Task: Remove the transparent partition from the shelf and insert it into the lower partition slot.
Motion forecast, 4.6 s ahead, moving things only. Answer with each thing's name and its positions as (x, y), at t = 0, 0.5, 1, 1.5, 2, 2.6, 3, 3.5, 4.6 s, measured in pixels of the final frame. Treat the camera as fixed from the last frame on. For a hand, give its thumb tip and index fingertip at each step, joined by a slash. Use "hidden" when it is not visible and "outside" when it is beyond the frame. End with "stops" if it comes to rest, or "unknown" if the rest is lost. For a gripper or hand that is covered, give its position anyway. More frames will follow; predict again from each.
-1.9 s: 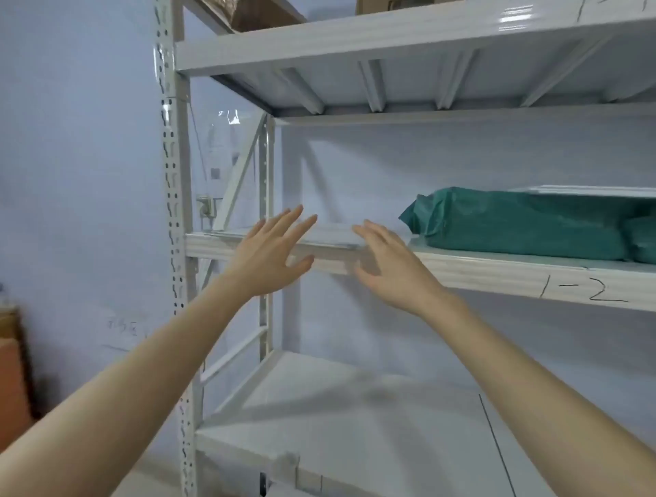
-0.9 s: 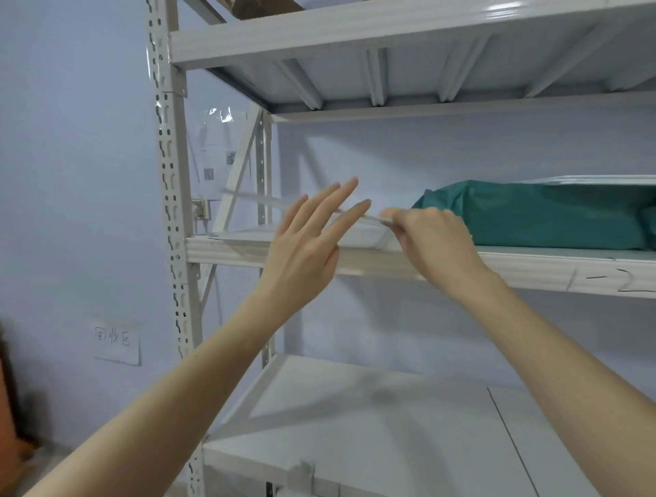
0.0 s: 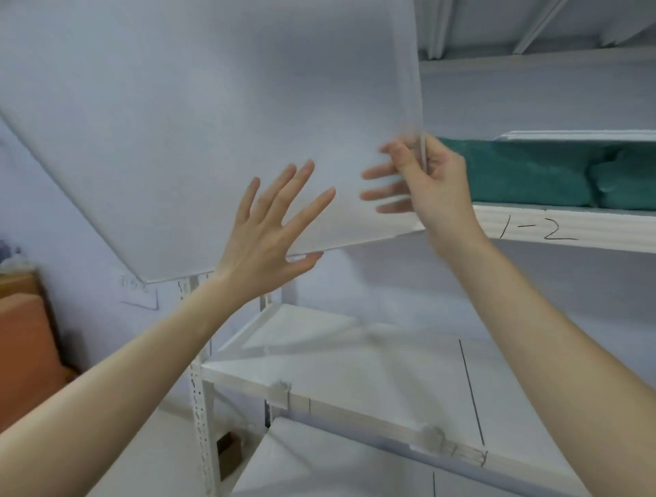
transparent partition panel: (236, 118) (238, 257) (261, 269) (303, 266) (308, 268) (299, 293) (296, 297) stops
left hand: (316, 248)/(326, 185) (284, 333)/(289, 284) (300, 325)/(290, 280) (333, 327)/(336, 289) (351, 287)/(317, 276) (291, 318)/(290, 319) (284, 328)/(282, 329) (288, 322)/(273, 328) (284, 320)/(272, 325)
right hand: (392, 139)/(384, 149) (319, 267)/(310, 274) (320, 287)/(312, 281) (362, 277)/(353, 276) (343, 305)/(340, 301) (283, 340)/(293, 352) (279, 348)/(280, 354) stops

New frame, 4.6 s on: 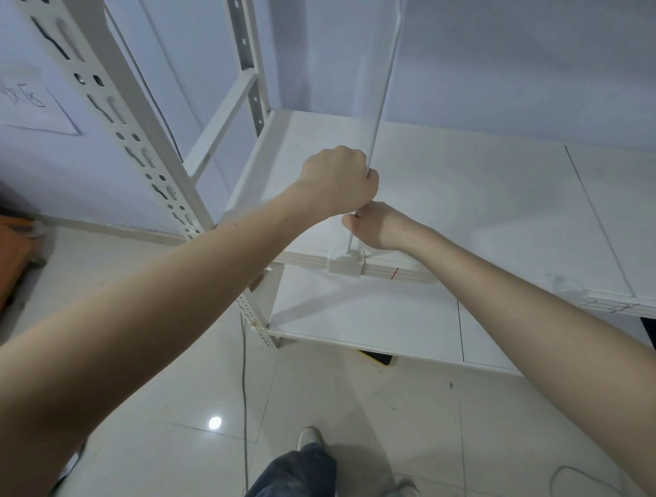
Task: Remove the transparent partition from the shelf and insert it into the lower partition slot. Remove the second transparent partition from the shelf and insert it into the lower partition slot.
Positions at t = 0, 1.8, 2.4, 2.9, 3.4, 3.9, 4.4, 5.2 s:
transparent partition panel: (375, 118) (366, 137) (413, 143) stops
left hand: (364, 164)/(350, 181) (353, 194)/(343, 208) (344, 264)/(321, 252) (347, 255)/(335, 250) (373, 257)/(357, 252) (383, 259)/(365, 254) (368, 262)/(366, 241) unknown
right hand: (351, 215)/(365, 228) (341, 231)/(353, 254) (351, 266)/(368, 265) (347, 255)/(360, 263) (373, 261)/(393, 268) (384, 262)/(406, 268) (403, 264)/(400, 250) unknown

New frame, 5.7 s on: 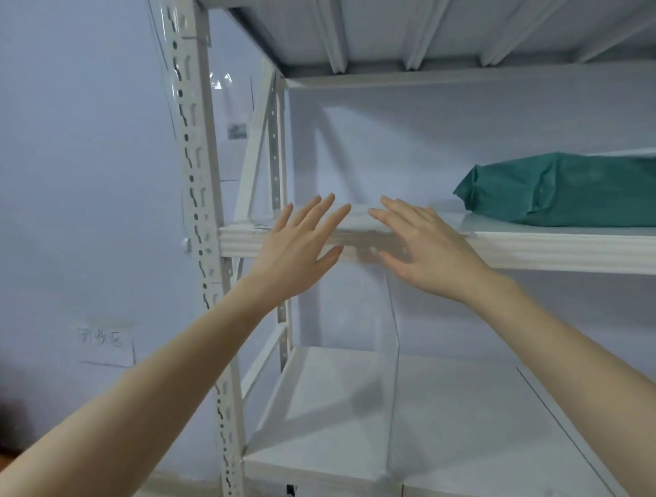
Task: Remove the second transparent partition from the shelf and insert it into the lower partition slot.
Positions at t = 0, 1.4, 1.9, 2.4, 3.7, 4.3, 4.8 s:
transparent partition panel: (354, 219) (594, 30) (631, 267) outside (534, 377) (551, 381) (560, 386)
left hand: (341, 245)/(345, 202) outside outside outside (562, 412)/(541, 394) (564, 410)/(566, 423) (569, 409)/(572, 424)
right hand: (379, 251)/(370, 207) outside outside outside (554, 445)/(580, 467) (552, 439)/(575, 470) (560, 441)/(591, 471)

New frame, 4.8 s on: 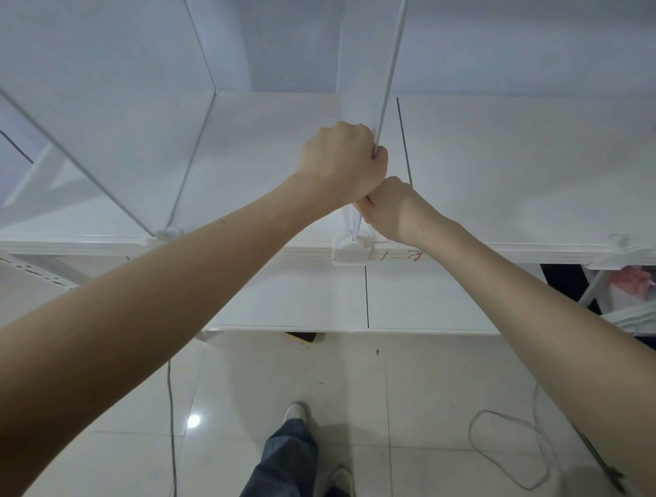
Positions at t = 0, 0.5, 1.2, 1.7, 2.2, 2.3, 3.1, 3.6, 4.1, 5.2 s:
transparent partition panel: (369, 102) (361, 103) (379, 108) (366, 116) (366, 102) (419, 103) stops
left hand: (372, 138)/(354, 161) (355, 172)/(353, 183) (363, 169)/(362, 180) (357, 177)/(347, 192) (369, 179)/(344, 205) (379, 196)/(345, 204) (350, 243)/(346, 238) (357, 244)/(352, 242) (396, 246)/(391, 243) (391, 232)/(401, 197)
right hand: (354, 184)/(374, 215) (347, 193)/(363, 211) (366, 212)/(373, 216) (366, 223)/(363, 231) (347, 219)/(368, 243) (360, 233)/(370, 237) (353, 245)/(361, 245) (364, 243)/(371, 244) (409, 245)/(416, 246) (452, 244)/(435, 219)

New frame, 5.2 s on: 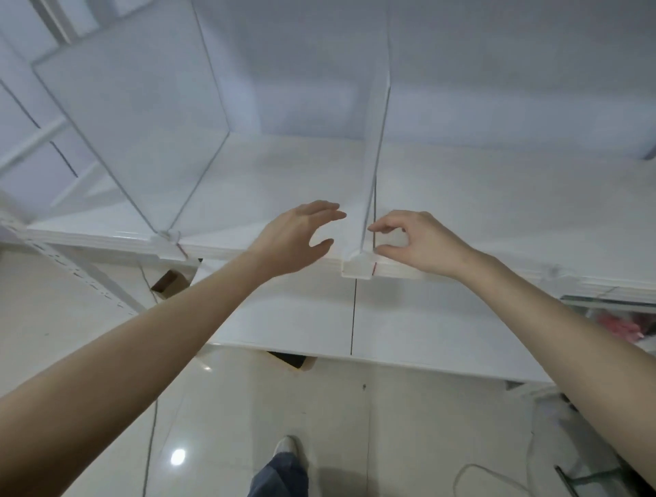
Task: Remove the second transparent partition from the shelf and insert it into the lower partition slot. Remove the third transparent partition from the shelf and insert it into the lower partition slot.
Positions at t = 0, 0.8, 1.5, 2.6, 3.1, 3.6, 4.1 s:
left hand: (331, 237)/(342, 211) outside outside unknown
right hand: (376, 248)/(368, 230) outside outside unknown

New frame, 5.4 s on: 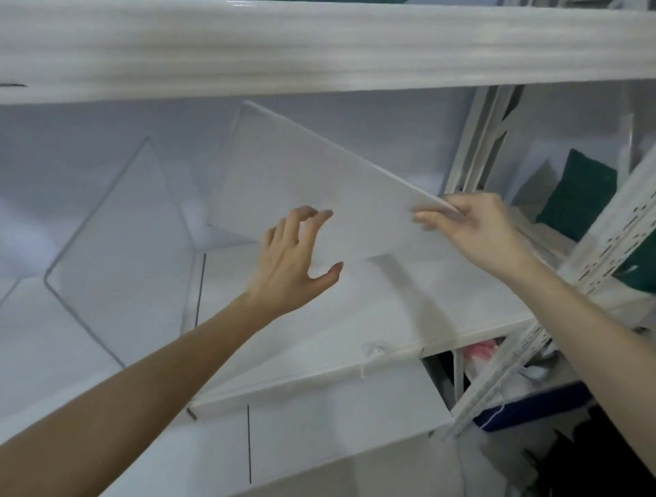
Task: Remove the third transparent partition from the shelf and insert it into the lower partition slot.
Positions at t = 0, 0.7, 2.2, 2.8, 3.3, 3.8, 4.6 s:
transparent partition panel: (318, 190) (354, 218) (362, 243) (360, 242) (367, 251) (366, 253) (371, 250)
left hand: (341, 263)/(325, 210) (381, 263)/(365, 237) (377, 304)/(379, 316) (375, 297)/(371, 310) (374, 305)/(370, 313) (395, 329)/(380, 338) (373, 357)/(368, 354)
right hand: (412, 212)/(406, 204) (371, 301)/(369, 297) (369, 317)/(366, 332) (367, 322)/(377, 338) (382, 340)/(387, 353) (371, 338)/(367, 331) (378, 356)/(382, 353)

